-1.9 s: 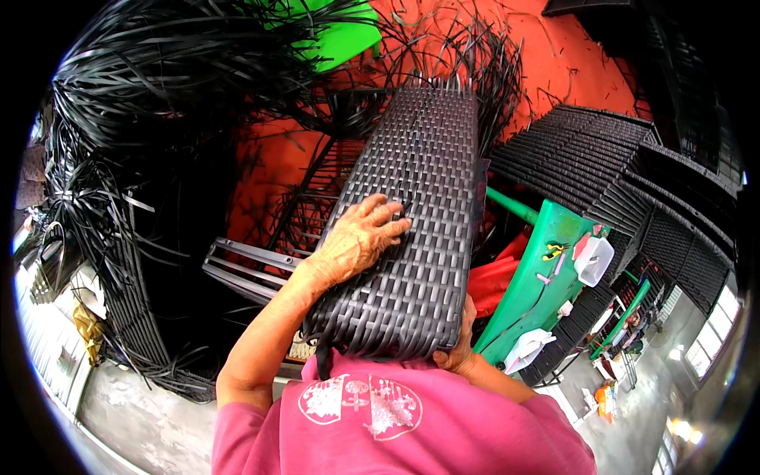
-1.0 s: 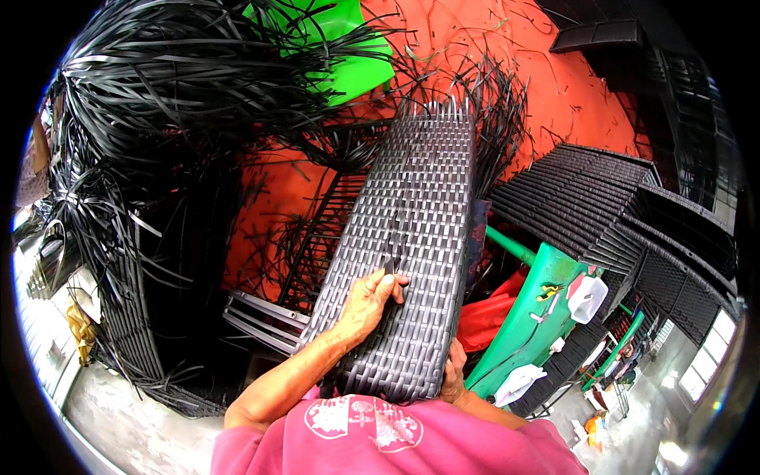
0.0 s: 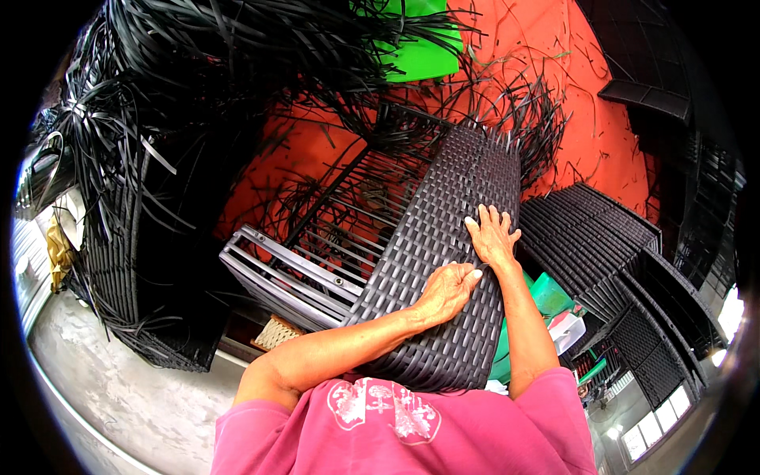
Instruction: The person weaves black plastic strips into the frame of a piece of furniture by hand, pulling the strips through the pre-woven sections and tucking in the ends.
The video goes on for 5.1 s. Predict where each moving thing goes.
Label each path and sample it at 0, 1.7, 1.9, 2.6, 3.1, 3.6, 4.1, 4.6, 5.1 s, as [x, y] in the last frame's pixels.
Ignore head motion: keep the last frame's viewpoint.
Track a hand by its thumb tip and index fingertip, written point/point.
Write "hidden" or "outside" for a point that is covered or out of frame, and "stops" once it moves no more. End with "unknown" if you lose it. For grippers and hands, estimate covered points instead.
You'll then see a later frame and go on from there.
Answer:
black woven furniture frame: [427, 249] [416, 247] [410, 253] [416, 267] [416, 272] [433, 258] [425, 259] [428, 260] [433, 244]
black plastic weaving strip: [461, 259] [385, 342] [354, 359] [333, 353] [334, 330] [428, 278] [433, 280] [436, 281] [426, 279]
left hand: [478, 274]/[464, 288] [301, 440]/[291, 440] [241, 457]/[250, 457] [171, 435]/[191, 447] [206, 363]/[213, 355] [421, 283]/[414, 292] [424, 294]/[432, 298] [420, 307]/[425, 293] [419, 298]/[416, 277]
right hand: [468, 222]/[484, 208] [464, 220]/[477, 210] [462, 216]/[475, 206] [446, 268]/[436, 258] [439, 266]/[440, 262] [438, 276]/[436, 270] [456, 237]/[461, 215] [453, 255]/[449, 240] [438, 277]/[440, 270]

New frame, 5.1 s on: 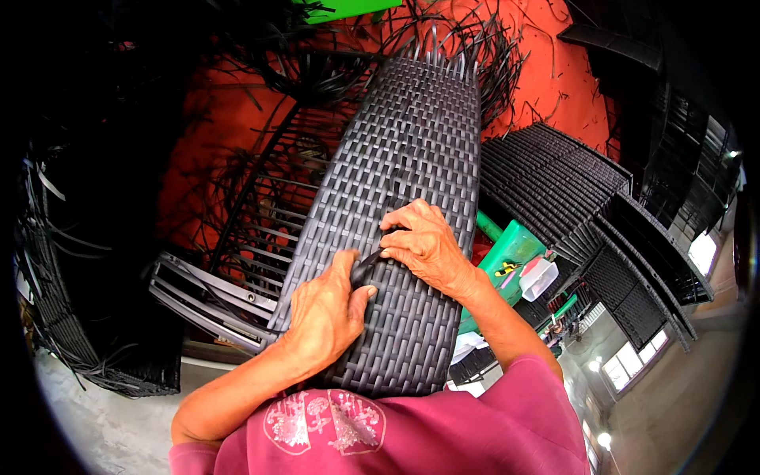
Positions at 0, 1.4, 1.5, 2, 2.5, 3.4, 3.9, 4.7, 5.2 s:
black woven furniture frame: [374, 214] [373, 221] [375, 222] [372, 222] [373, 210] [370, 206] [369, 204] [370, 195] [365, 217]
black plastic weaving strip: [370, 261] [388, 256] [388, 252] [387, 247] [372, 276] [342, 300] [317, 311] [285, 281] [275, 298]
left hand: [366, 289]/[357, 263] [378, 242]/[397, 260] [379, 239]/[393, 252] [380, 264]/[378, 273] [364, 308]/[361, 316] [299, 366]/[296, 371] [253, 396]/[251, 397] [220, 417]/[215, 408] [200, 417]/[189, 400]
right hand: [387, 255]/[388, 246] [413, 237]/[410, 226] [412, 238]/[411, 226] [407, 234]/[405, 223] [384, 236]/[397, 200] unknown

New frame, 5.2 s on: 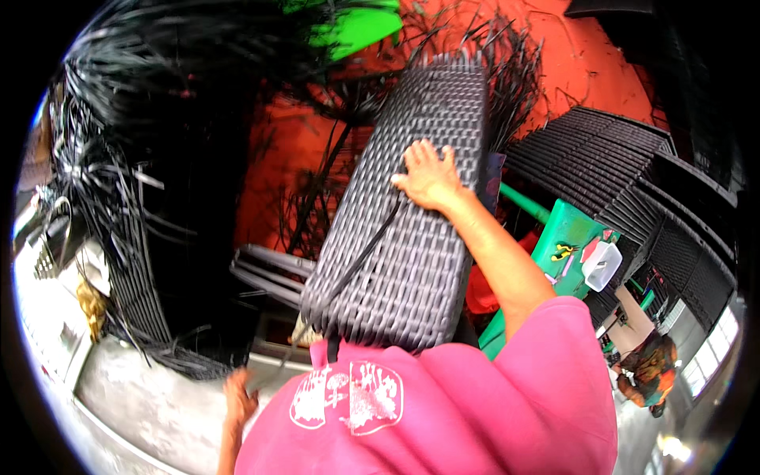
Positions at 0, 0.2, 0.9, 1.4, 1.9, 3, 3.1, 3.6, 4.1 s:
black woven furniture frame: [398, 202] [387, 219] [400, 216] [407, 195] stops
black plastic weaving strip: [336, 289] [346, 267] [386, 239] [397, 222] [404, 223] [368, 263] [364, 267] [351, 276] [354, 279]
left hand: [256, 391]/[249, 374] [280, 299]/[282, 284] [399, 197]/[409, 216] [403, 208]/[408, 220] [407, 222]/[403, 231] [319, 331]/[318, 339] [314, 337]/[312, 345] [294, 357]/[291, 363] [292, 374]/[277, 384]
right hand: [394, 177]/[409, 148] [403, 176]/[417, 150] [408, 170]/[417, 150] stops

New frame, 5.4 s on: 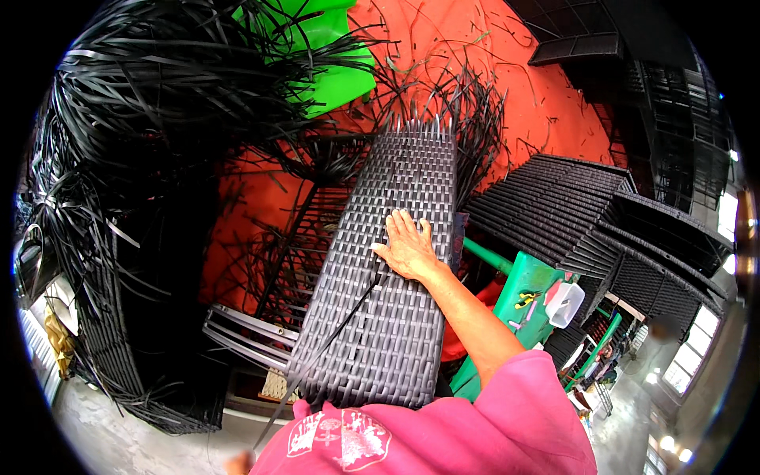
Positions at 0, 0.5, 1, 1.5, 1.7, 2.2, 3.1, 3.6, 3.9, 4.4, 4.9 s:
black woven furniture frame: hidden [374, 263] [373, 292] [374, 269] [372, 266] [354, 283] [313, 258] [320, 261] [325, 253] [320, 259] [320, 259]
black plastic weaving strip: [318, 354] [317, 362] [333, 354] [286, 336] [248, 309] [294, 310] [294, 310] [302, 277] [329, 251] [342, 307] [412, 281]
left hand: [246, 448]/[244, 452] [241, 452]/[240, 455] [244, 453]/[244, 455] [267, 405]/[259, 391] [251, 357]/[242, 338] [236, 258]/[249, 272] [189, 266]/[198, 263] [247, 292]/[232, 267] [298, 261]/[294, 252] [325, 329]/[325, 327] [335, 351]/[332, 348]

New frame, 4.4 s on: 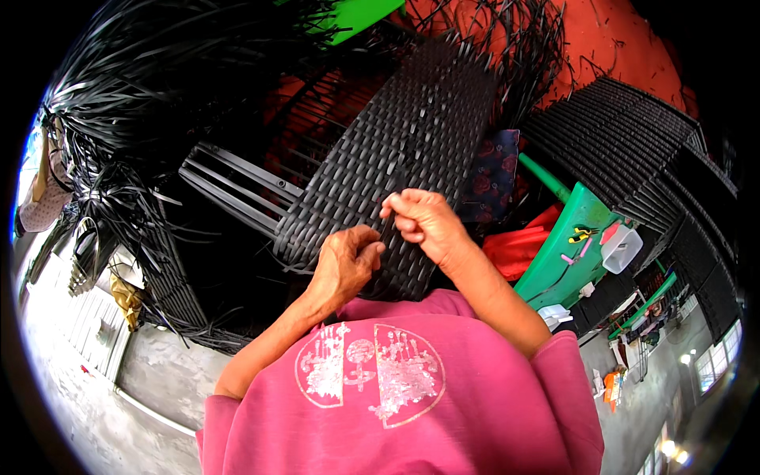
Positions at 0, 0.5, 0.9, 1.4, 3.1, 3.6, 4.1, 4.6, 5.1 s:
black woven furniture frame: [374, 172] [374, 172] [374, 172] [371, 180] [356, 185] [356, 181] stops
black plastic weaving strip: [385, 226] [454, 201] [439, 164] [445, 150] [316, 304] [337, 301] [319, 297] [317, 294] [329, 285]
left hand: [377, 245]/[377, 243] [386, 267]/[384, 263] [339, 292]/[336, 292] [361, 297]/[359, 299] [349, 249]/[357, 260] [352, 249]/[357, 250] [353, 255]/[361, 262] [357, 259]/[362, 263] [361, 256]/[361, 260]
right hand: [397, 194]/[391, 206] [408, 260]/[412, 220] [480, 226]/[479, 217] [405, 285]/[407, 276] [373, 242]/[360, 240] [376, 249]/[358, 246] [371, 250]/[369, 248] [377, 249]/[363, 247] [382, 253]/[361, 252]

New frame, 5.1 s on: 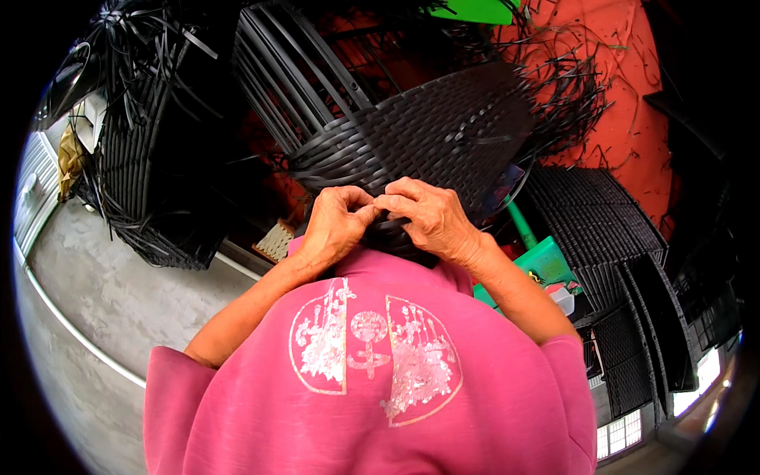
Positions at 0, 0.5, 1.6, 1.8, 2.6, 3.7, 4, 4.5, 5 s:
black woven furniture frame: [398, 133] [405, 136] [407, 139] [406, 137] [406, 139] [409, 138] [415, 137] [416, 139] [430, 140]
black plastic weaving strip: [386, 221] [377, 223] [411, 203] [410, 199] [409, 203] [425, 215] [454, 217] [432, 192] [472, 170]
left hand: [377, 208]/[372, 212] [365, 185]/[351, 195] [359, 185]/[340, 195] [358, 185]/[340, 195] [359, 185]/[337, 200] [409, 208]/[419, 186] [436, 206]/[424, 172] [412, 201]/[417, 177] [363, 185]/[387, 175]
right hand: [402, 215]/[388, 204] [395, 225]/[387, 210] [443, 189]/[429, 169] [442, 183]/[429, 167] [443, 189]/[422, 169] [435, 203]/[424, 179] [473, 201]/[464, 179] [446, 173]/[435, 154] [422, 167]/[416, 158]

